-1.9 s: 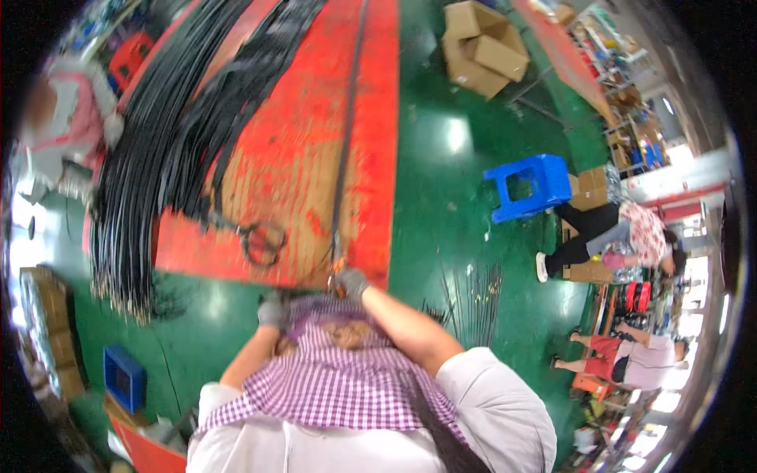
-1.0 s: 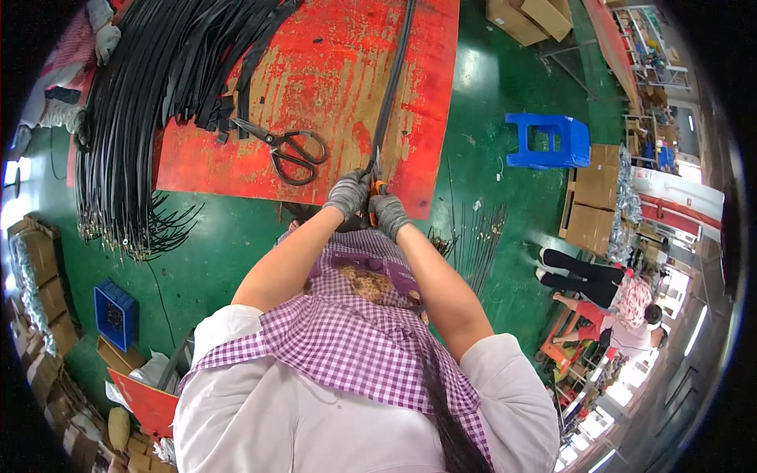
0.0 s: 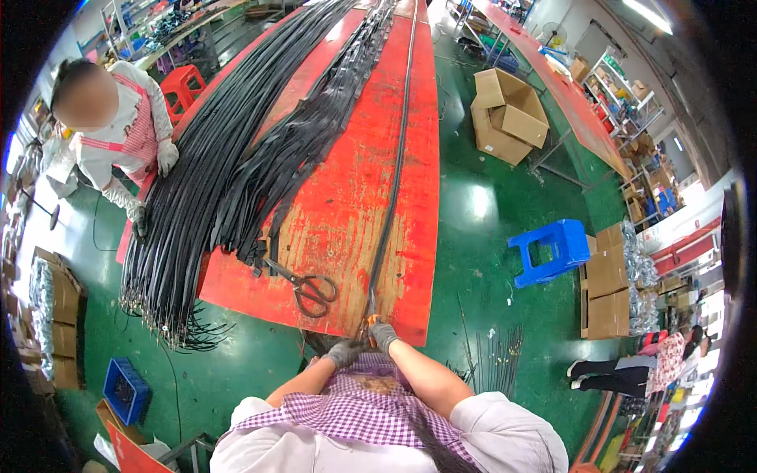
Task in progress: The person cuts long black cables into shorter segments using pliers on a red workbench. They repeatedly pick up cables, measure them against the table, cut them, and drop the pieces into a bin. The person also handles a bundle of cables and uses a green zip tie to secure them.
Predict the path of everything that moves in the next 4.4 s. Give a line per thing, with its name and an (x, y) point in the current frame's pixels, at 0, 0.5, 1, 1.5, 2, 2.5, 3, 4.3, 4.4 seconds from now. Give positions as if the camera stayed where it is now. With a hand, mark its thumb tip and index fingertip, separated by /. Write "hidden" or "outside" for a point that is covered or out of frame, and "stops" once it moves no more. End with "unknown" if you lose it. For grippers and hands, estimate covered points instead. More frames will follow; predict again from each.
orange-handled pliers: (371, 317) (372, 305) (375, 307) (367, 304) (369, 309) (367, 308) (379, 303) (383, 308) (368, 307)
black sleeved cable assembly: (395, 195) (384, 205) (383, 227) (381, 192) (385, 186) (383, 181) (397, 178) (395, 217) (374, 212)
left hand: (363, 349)/(361, 347) (334, 371)/(331, 362) (328, 388)/(325, 381) (330, 381)/(329, 371) (337, 380)/(337, 373) (334, 375)/(333, 368) (339, 375)/(339, 367) (345, 369)/(343, 362) (337, 372)/(334, 364)
right hand: (368, 326)/(371, 331) (370, 317)/(371, 316) (371, 314)/(372, 318) (366, 309)/(364, 316) (365, 315)/(366, 320) (363, 314)/(366, 318) (371, 308)/(374, 314) (377, 314)/(379, 320) (365, 313)/(365, 319)

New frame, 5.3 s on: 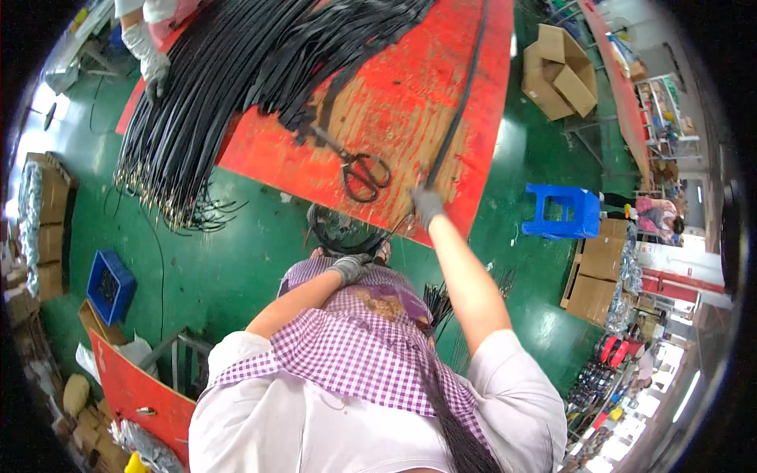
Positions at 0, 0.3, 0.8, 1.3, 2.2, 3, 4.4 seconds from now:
orange-handled pliers: (420, 184) (415, 139) stops
large black scissors: (355, 167) (355, 167) (361, 181) (410, 288) (395, 266) (396, 311) (360, 155)
black sleeved cable assembly: (461, 106) (469, 104) (477, 105) (444, 157) (436, 190) (443, 176) (495, 103)
thin black wire: hidden hidden hidden (372, 275) (379, 301) (369, 300) (429, 293)
left hand: (372, 267)/(370, 264) (363, 287)/(361, 277) (360, 294)/(359, 285) (361, 297)/(359, 292) (378, 309)/(383, 309) (370, 304)/(370, 300) (444, 174)/(446, 177)
right hand: (408, 188)/(413, 199) (390, 163)/(402, 154) (367, 194)/(374, 176) (406, 288)/(403, 293) (402, 254)/(390, 255) (395, 316)/(398, 309) (426, 302)/(419, 299)

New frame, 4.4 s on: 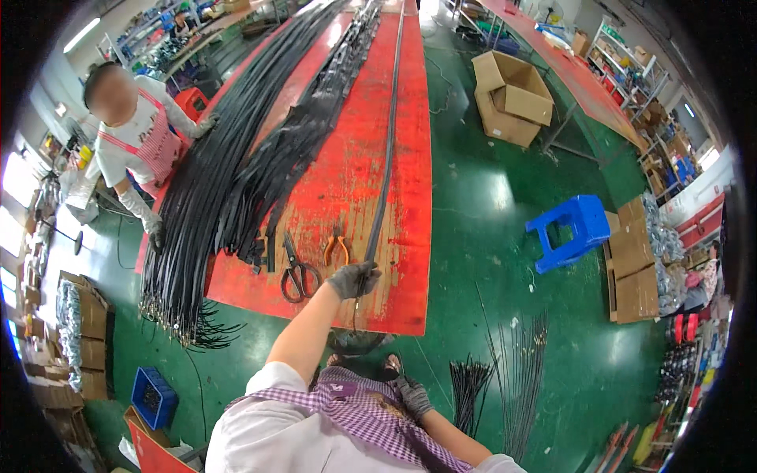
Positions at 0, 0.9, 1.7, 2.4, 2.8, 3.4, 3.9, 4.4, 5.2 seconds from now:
black sleeved cable assembly: (387, 177) (99, 151) (177, 210) (181, 264) (190, 263) hidden hidden hidden hidden
flat black sleeve strip: hidden hidden hidden hidden hidden hidden (295, 198) (314, 183) (333, 176)
thin black wire: (402, 372) (327, 323) (305, 339) (299, 336) (295, 336) (251, 312) (240, 275) stops
left hand: (367, 264)/(371, 266) (93, 177)/(98, 179) (170, 281)/(173, 280) (178, 313)/(181, 309) (187, 318)/(186, 316) (244, 291)/(248, 294) (240, 281)/(237, 281) stops
right hand: (398, 382)/(397, 380) (324, 335)/(323, 343) (305, 344)/(307, 354) (312, 355)/(307, 352) (301, 356)/(306, 354) (263, 320)/(268, 310) (284, 220)/(300, 220) (304, 213)/(305, 217) (324, 213)/(325, 218)

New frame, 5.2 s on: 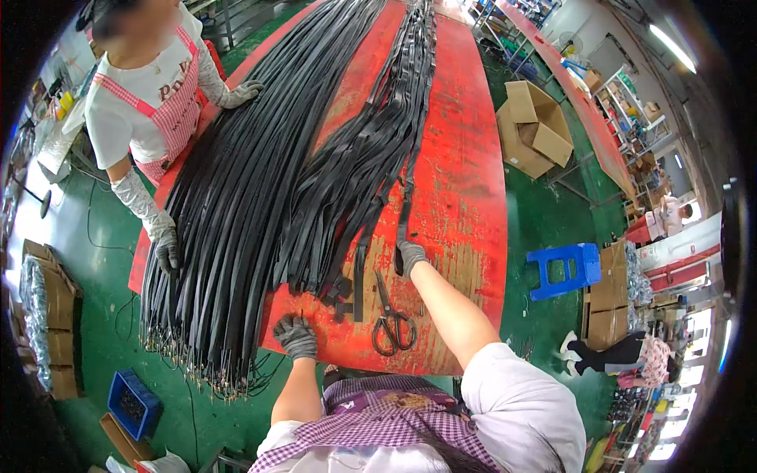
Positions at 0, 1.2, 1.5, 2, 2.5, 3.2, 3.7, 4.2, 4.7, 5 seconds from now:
flat black sleeve strip: hidden (438, 134) (489, 103) (451, 182) (473, 204) stops
black cable with ring terminal: hidden hidden hidden hidden hidden hidden (485, 394) (484, 378) (483, 373) (501, 378)
thin control cable with brass fitting: hidden hidden hidden hidden hidden hidden (489, 366) (489, 366) (486, 366) (500, 389)
thin black wire: (302, 315) hidden hidden (283, 311) (356, 373) (487, 402) (491, 374) (491, 365) (490, 355) (499, 362)
left hand: (303, 321)/(295, 320) (296, 327)/(292, 328) (294, 323)/(289, 323) (291, 318)/(287, 320) (360, 382)/(360, 383) (486, 409)/(482, 403) (487, 384)/(487, 381) (491, 369)/(489, 369) (487, 361)/(485, 357) (501, 367)/(498, 367)
right hand: (395, 243)/(393, 247) (445, 115)/(441, 119) (518, 144)/(511, 147) (452, 280)/(450, 286) (421, 374)/(419, 371) (587, 453)/(586, 449) (481, 399)/(482, 400) (483, 383)/(482, 382) (485, 368)/(485, 367) (497, 394)/(497, 391)

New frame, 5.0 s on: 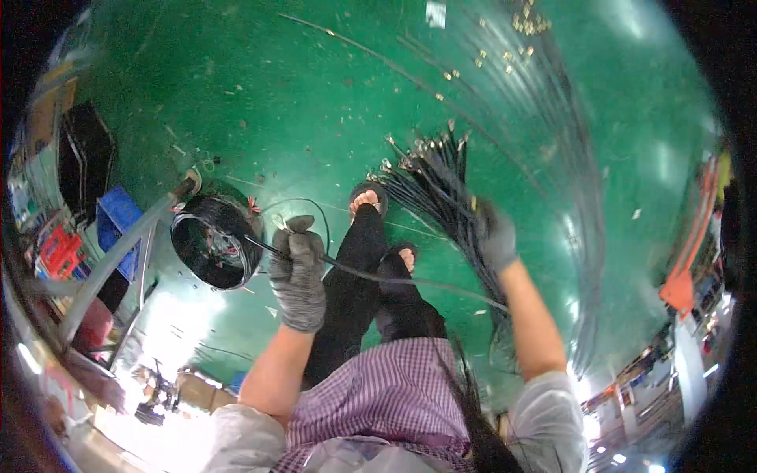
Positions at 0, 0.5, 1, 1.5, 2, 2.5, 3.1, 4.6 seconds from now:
black cable with ring terminal: (343, 267) hidden hidden hidden outside outside hidden hidden

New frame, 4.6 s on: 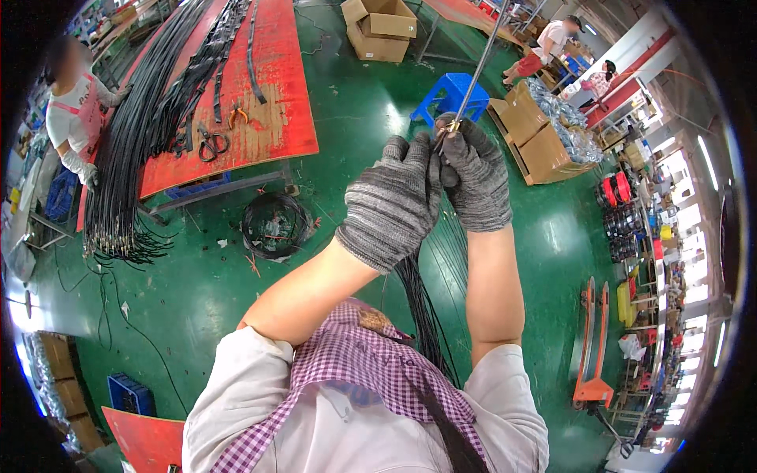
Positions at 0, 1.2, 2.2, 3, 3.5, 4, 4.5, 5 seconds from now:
black cable with ring terminal: hidden hidden (246, 198) (275, 197) (261, 115) (265, 201) (243, 192) (239, 183)
thin control cable with brass fitting: (454, 125) (404, 114) (248, 140) (263, 145) (246, 50) (227, 144) (216, 154) (197, 195)
left hand: (427, 167)/(424, 144) (385, 147)/(383, 144) (243, 155)/(247, 145) (263, 167)/(267, 162) (243, 67)/(250, 69) (224, 149)/(229, 153) (219, 160)/(224, 162) (197, 197)/(203, 196)
right hand: (453, 133)/(440, 126) (399, 130)/(386, 118) (244, 139)/(245, 142) (261, 142)/(260, 147) (246, 56)/(243, 61) (297, 199)/(301, 202) (279, 166)/(284, 168) (230, 125)/(247, 115)

